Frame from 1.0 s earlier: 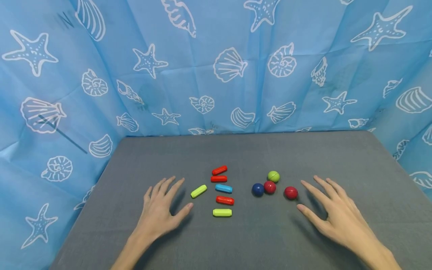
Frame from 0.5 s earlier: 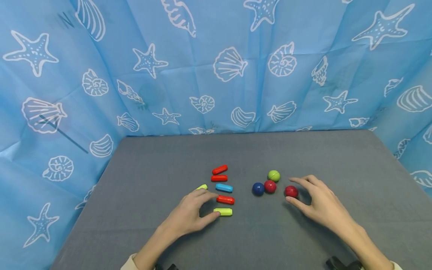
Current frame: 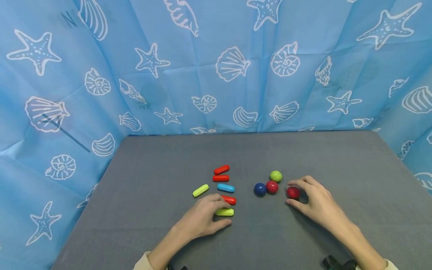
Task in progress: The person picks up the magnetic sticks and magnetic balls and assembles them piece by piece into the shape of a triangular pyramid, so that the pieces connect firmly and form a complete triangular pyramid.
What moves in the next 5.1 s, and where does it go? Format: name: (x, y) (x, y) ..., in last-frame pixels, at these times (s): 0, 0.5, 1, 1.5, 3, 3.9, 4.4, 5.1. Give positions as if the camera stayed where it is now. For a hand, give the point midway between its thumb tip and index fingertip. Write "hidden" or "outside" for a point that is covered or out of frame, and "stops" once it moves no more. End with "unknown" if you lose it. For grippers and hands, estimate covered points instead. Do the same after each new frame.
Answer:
yellow-green magnetic stick: (225, 212) (225, 213) (225, 213) (225, 214) (230, 217) (222, 221) (218, 218) (227, 229)
red magnetic ball: (293, 193) (293, 192) (293, 194) (285, 198) (246, 214) (237, 219) (235, 217) (222, 207)
left hand: (235, 217) (234, 216) (233, 215) (234, 217) (240, 220) (242, 225) (236, 213) (233, 210)
right hand: (291, 194) (294, 195) (293, 195) (287, 199) (249, 215) (252, 211) (267, 191) (262, 194)

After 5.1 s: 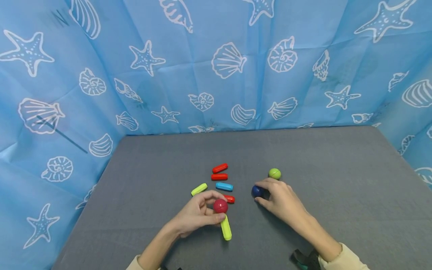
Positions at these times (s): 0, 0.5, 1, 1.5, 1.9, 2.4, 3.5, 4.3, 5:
yellow-green magnetic stick: (225, 228) (230, 217) (226, 208) (227, 206) (227, 207) (228, 209) (224, 226) (221, 231) (226, 227)
red magnetic ball: (220, 206) (213, 205) (208, 209) (210, 210) (211, 211) (211, 212) (213, 246) (226, 247) (237, 241)
dark blue magnetic ball: (257, 192) (255, 199) (255, 203) (252, 201) (247, 202) (244, 204) (234, 214) (214, 210) (214, 212)
left hand: (231, 209) (227, 209) (229, 208) (232, 209) (233, 210) (233, 212) (238, 217) (226, 213) (225, 214)
right hand: (260, 192) (259, 201) (256, 206) (253, 203) (249, 204) (246, 206) (238, 210) (240, 205) (231, 201)

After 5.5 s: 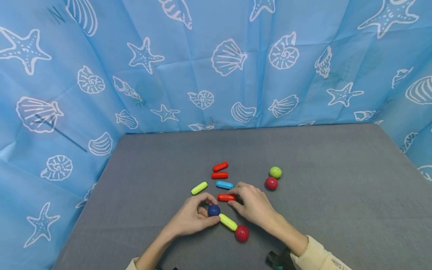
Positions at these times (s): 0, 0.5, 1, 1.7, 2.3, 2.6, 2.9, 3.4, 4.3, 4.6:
red magnetic ball: (242, 233) (244, 231) (244, 231) (244, 230) (245, 229) (245, 228) (245, 226) (246, 218) stops
light blue magnetic stick: (225, 184) (225, 184) (225, 184) (225, 184) (225, 184) (225, 184) (225, 184) (223, 184) (235, 191) (237, 189)
right hand: (232, 200) (236, 200) (234, 205) (233, 207) (232, 205) (231, 204) (231, 195) (228, 183) (237, 193) (239, 189)

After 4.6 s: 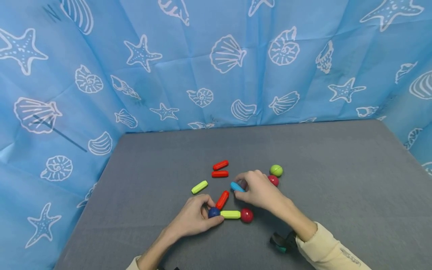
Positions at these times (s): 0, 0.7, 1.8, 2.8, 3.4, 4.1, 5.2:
light blue magnetic stick: (237, 187) (238, 190) (238, 200) (239, 201) stops
red magnetic ball: (273, 181) (273, 181) (273, 181) (273, 181) (273, 181) (270, 183) (260, 185)
right hand: (239, 188) (240, 193) (241, 201) (249, 189) (275, 176) (271, 185) (260, 186)

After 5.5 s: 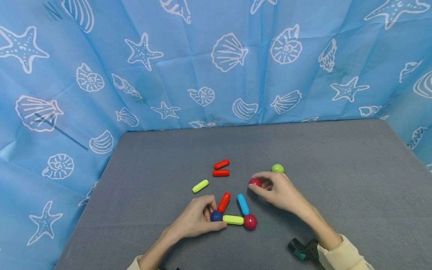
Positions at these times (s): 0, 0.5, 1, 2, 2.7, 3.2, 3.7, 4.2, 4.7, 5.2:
red magnetic ball: (255, 184) (240, 184) (237, 187) (236, 191) (236, 190) (234, 188) (233, 188) (233, 189) (227, 191) (228, 190)
yellow-green magnetic stick: (200, 186) (200, 186) (200, 186) (200, 186) (200, 186) (200, 186) (200, 186) (201, 185) (212, 181) (221, 182)
left hand: (225, 220) (227, 219) (227, 220) (228, 219) (233, 213) (231, 211) (208, 187) (209, 188) (219, 184) (228, 185)
right hand: (255, 184) (240, 185) (236, 188) (244, 198) (246, 208) (244, 207) (243, 207) (244, 210) (239, 212) (238, 211)

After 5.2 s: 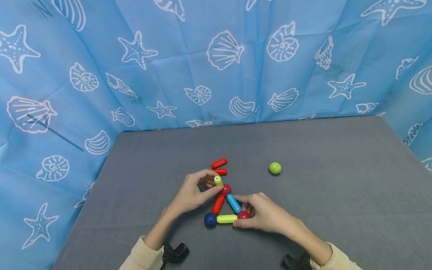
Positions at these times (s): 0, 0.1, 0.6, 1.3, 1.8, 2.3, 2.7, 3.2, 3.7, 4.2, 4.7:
yellow-green magnetic stick: (227, 219) (227, 219) (225, 219) (224, 219) (225, 219) (220, 218) (217, 214) (217, 209) stops
red magnetic ball: (243, 216) (243, 216) (242, 218) (242, 216) (242, 220) (236, 217) (233, 212) (232, 206) stops
dark blue magnetic ball: (211, 221) (211, 221) (209, 220) (208, 220) (208, 218) (204, 218) (201, 214) (200, 210) stops
red magnetic stick: (219, 204) (219, 204) (217, 205) (217, 205) (217, 204) (210, 205) (208, 201) (207, 197) stops
light blue magnetic stick: (234, 203) (234, 203) (232, 204) (232, 204) (232, 205) (225, 202) (223, 199) (221, 195) stops
red magnetic ball: (225, 190) (225, 190) (226, 190) (226, 191) (223, 191) (216, 190) (213, 188) (212, 183) stops
yellow-green magnetic stick: (218, 181) (219, 182) (222, 183) (223, 184) (222, 184) (214, 183) (211, 180) (210, 176) stops
red magnetic stick: (220, 173) (220, 173) (220, 173) (220, 173) (220, 173) (218, 172) (231, 181) (235, 183) (233, 182) (231, 192) (231, 199)
left hand: (226, 185) (226, 185) (229, 185) (227, 182) (222, 217) (215, 218) (212, 213) (212, 206) stops
right hand: (236, 211) (236, 210) (235, 211) (235, 209) (233, 177) (224, 174) (237, 183) (236, 185) (235, 186) (235, 197) (234, 203)

